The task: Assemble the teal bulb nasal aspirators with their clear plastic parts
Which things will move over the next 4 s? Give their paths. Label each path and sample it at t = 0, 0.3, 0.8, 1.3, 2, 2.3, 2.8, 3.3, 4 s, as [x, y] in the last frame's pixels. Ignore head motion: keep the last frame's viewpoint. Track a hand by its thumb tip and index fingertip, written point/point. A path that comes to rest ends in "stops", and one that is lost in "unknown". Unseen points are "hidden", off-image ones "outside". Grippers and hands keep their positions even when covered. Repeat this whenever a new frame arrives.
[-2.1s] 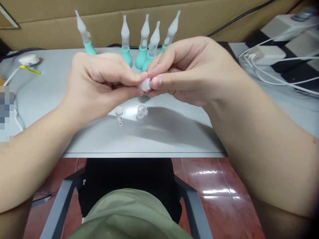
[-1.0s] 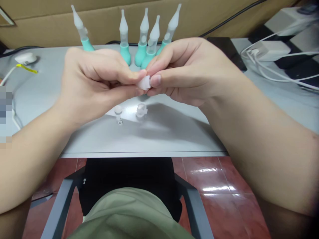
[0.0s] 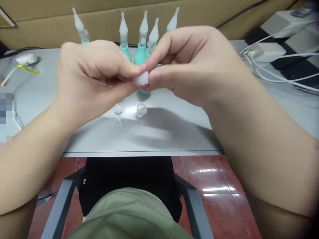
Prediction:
white tapered nozzle tip: [143, 79] [145, 76] [149, 95] [148, 102] [154, 80] [158, 65] [153, 65] [151, 64] [149, 71]
clear plastic chamber tube: [142, 111] [142, 111] [142, 111] [142, 110] [144, 101] [140, 74] [141, 74] [135, 72] [137, 73]
left hand: [140, 77]/[143, 80] [170, 119]/[178, 91] [138, 114]/[138, 106] [139, 116]/[141, 107] [146, 107]/[145, 101] [148, 91]/[152, 76] [149, 78]/[148, 72] [144, 80]/[148, 69] [155, 77]/[141, 82]
right hand: [134, 88]/[148, 71] [131, 88]/[151, 71] [151, 98]/[149, 96] [154, 102]/[140, 96] [150, 101]/[152, 107] [159, 62]/[165, 59] [148, 64]/[159, 51] [145, 72]/[153, 52] [143, 78]/[152, 66]

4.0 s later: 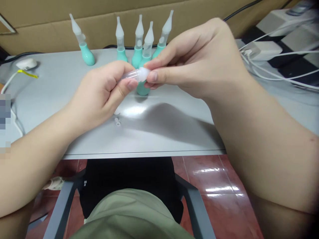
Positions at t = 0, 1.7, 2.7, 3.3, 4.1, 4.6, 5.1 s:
white tapered nozzle tip: [144, 74] [139, 76] [152, 61] [152, 55] [151, 42] [175, 27] [153, 52]
clear plastic chamber tube: [131, 76] hidden [133, 66] [131, 64] [131, 54] [155, 40] [140, 56]
right hand: [138, 81]/[146, 69] [128, 86]/[143, 75] [131, 78]/[136, 55] [134, 52]/[137, 68] [96, 59]/[118, 36] [160, 46]/[161, 23] [144, 80]/[141, 52]

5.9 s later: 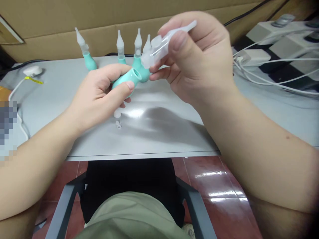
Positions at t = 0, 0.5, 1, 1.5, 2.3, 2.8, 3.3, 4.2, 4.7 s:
white tapered nozzle tip: [179, 32] [165, 52] [166, 61] [165, 67] [155, 71] [154, 74] [151, 77] [175, 46] [157, 55]
clear plastic chamber tube: [156, 52] [144, 67] [144, 73] [143, 77] [141, 78] [140, 80] [138, 81] [153, 64] [152, 71]
teal rubber bulb: [127, 81] [125, 82] [123, 85] [122, 85] [121, 85] [121, 86] [121, 86] [134, 82] [149, 85]
left hand: [142, 83]/[136, 86] [134, 81]/[131, 87] [133, 87]/[130, 87] [132, 87]/[130, 89] [129, 93]/[128, 85] [131, 93]/[128, 86] [133, 91]/[128, 86] [140, 81]/[153, 75] [121, 60]/[117, 58]
right hand: [112, 46]/[131, 35] [143, 63]/[151, 49] [145, 76]/[148, 62] [143, 85]/[144, 74] [135, 79]/[139, 78] [137, 87]/[139, 83] [135, 88]/[135, 83] [146, 70]/[152, 58] [147, 73]/[153, 59]

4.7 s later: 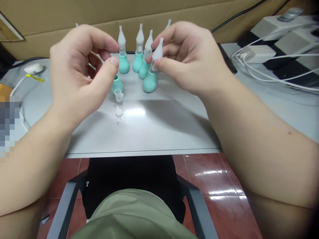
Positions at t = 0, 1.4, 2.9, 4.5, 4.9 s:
white tapered nozzle tip: [159, 51] [158, 59] stops
white tapered nozzle tip: [119, 112] [119, 112] [119, 112] [117, 111] [117, 104]
small clear nozzle insert: [119, 120] [119, 120] [119, 120] [120, 119] [125, 108]
left hand: [123, 56]/[118, 54] [113, 92]/[123, 78] [112, 86]/[124, 75] [107, 113]/[109, 116] [114, 106]/[120, 110]
right hand: [149, 70]/[155, 55] [134, 97]/[123, 101] [129, 107]/[122, 113] [125, 116]/[122, 126] [132, 117]/[130, 121]

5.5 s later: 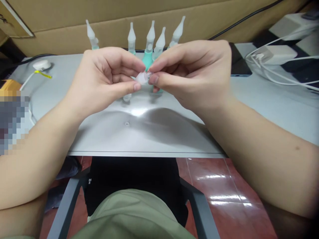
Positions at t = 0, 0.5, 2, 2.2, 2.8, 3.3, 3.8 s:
white tapered nozzle tip: [141, 79] [141, 80] [143, 80] [143, 79] [143, 78] [144, 83] [146, 85]
left hand: [144, 92]/[147, 74] [142, 93]/[148, 77] [146, 87]/[149, 75] [147, 86]/[149, 76] [147, 97]/[144, 72] [142, 109]/[146, 77] [148, 92]/[149, 83]
right hand: [147, 79]/[150, 73] [143, 79]/[146, 80] [136, 80]/[150, 81] [134, 77]/[150, 83] [147, 74]/[148, 82] [144, 85]/[150, 73] [145, 86]/[156, 78]

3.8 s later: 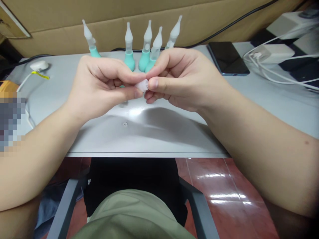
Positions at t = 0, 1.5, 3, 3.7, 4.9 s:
white tapered nozzle tip: [143, 86] [141, 90] [120, 118] [125, 121] [125, 121]
small clear valve cap: [125, 124] [125, 124] hidden [139, 92] [143, 74]
clear plastic chamber tube: [124, 99] [124, 99] [124, 99] [126, 94] [139, 75]
left hand: [145, 92]/[145, 83] [146, 98]/[147, 84] [116, 116]/[125, 124] [119, 101]/[124, 97] [139, 78]/[148, 56]
right hand: [141, 87]/[153, 78] [138, 91]/[151, 85] [141, 118]/[139, 122] [139, 95]/[141, 92] [131, 79]/[148, 67]

